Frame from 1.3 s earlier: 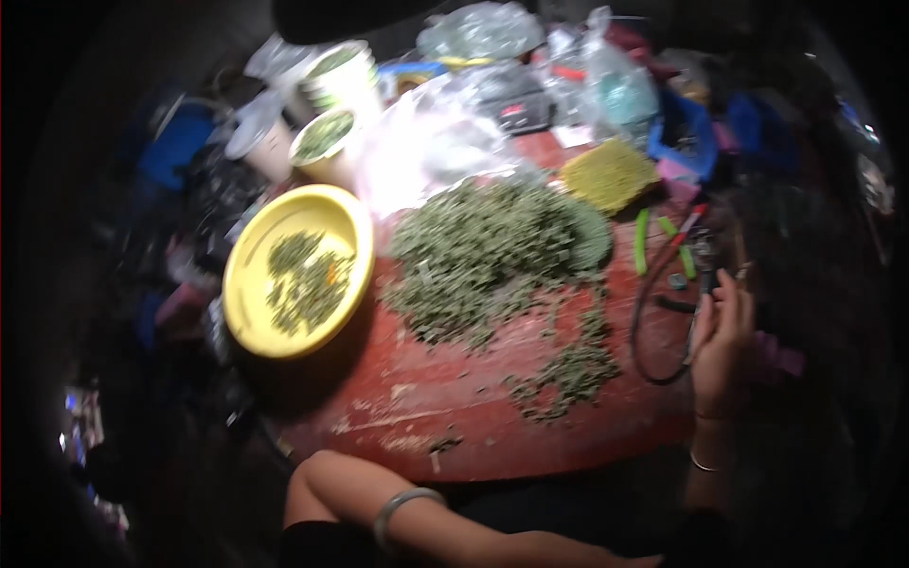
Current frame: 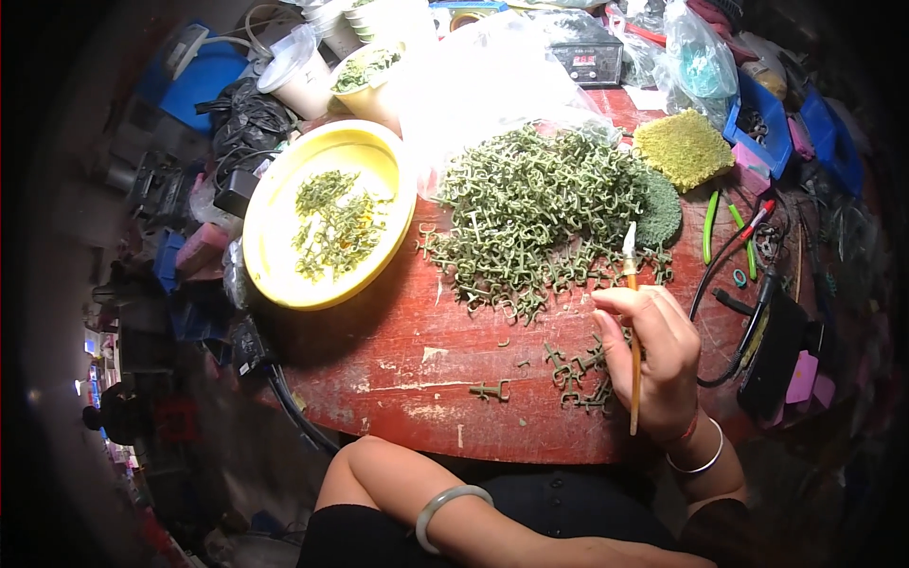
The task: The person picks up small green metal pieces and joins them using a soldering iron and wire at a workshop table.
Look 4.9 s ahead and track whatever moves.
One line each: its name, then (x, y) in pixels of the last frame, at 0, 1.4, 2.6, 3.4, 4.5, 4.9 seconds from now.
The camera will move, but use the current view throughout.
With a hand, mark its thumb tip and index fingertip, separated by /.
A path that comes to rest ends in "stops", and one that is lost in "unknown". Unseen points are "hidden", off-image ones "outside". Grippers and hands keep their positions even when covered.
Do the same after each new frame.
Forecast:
craft knife with orange handle: (633, 335) (594, 357) (597, 358) (624, 345) stops
left hand: outside (512, 370)/(520, 354) (471, 368)/(472, 352) (470, 366)/(479, 339) (471, 365)/(476, 334) (468, 364)/(468, 335)
right hand: (601, 321)/(605, 297) (571, 353)/(571, 335) (573, 359)/(574, 342) (589, 336)/(596, 323) (588, 342)/(593, 328) unknown

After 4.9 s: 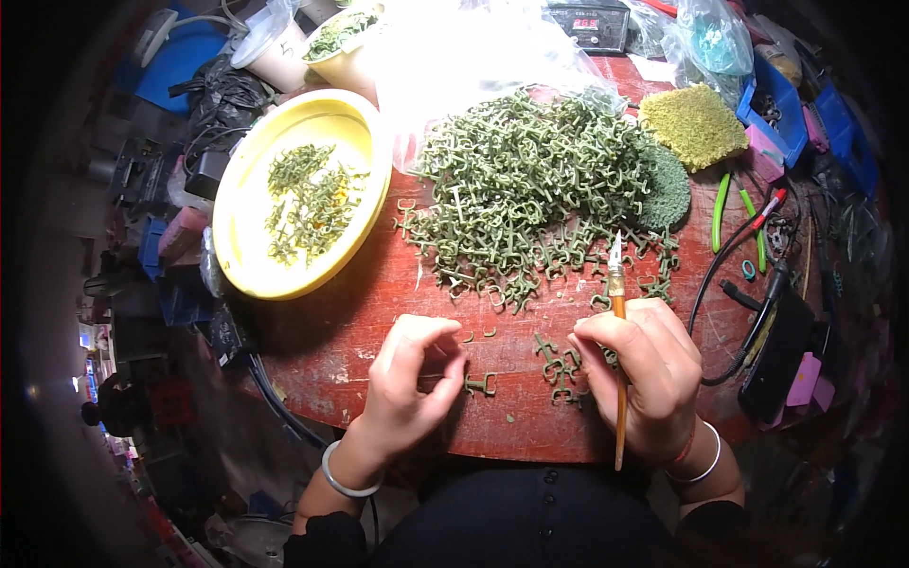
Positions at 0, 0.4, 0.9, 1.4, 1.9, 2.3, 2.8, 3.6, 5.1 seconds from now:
craft knife with orange handle: (620, 349) (620, 351) (619, 352) (618, 352) (616, 354) (618, 354) (617, 354) (621, 351) (597, 352)
left hand: (452, 353)/(452, 324) (456, 345)/(456, 318) (446, 344)/(446, 320) (449, 347)/(447, 320) (452, 349)/(443, 320) (447, 351)/(443, 328) (447, 349)/(442, 327) (511, 357)/(537, 323) (497, 360)/(508, 326)

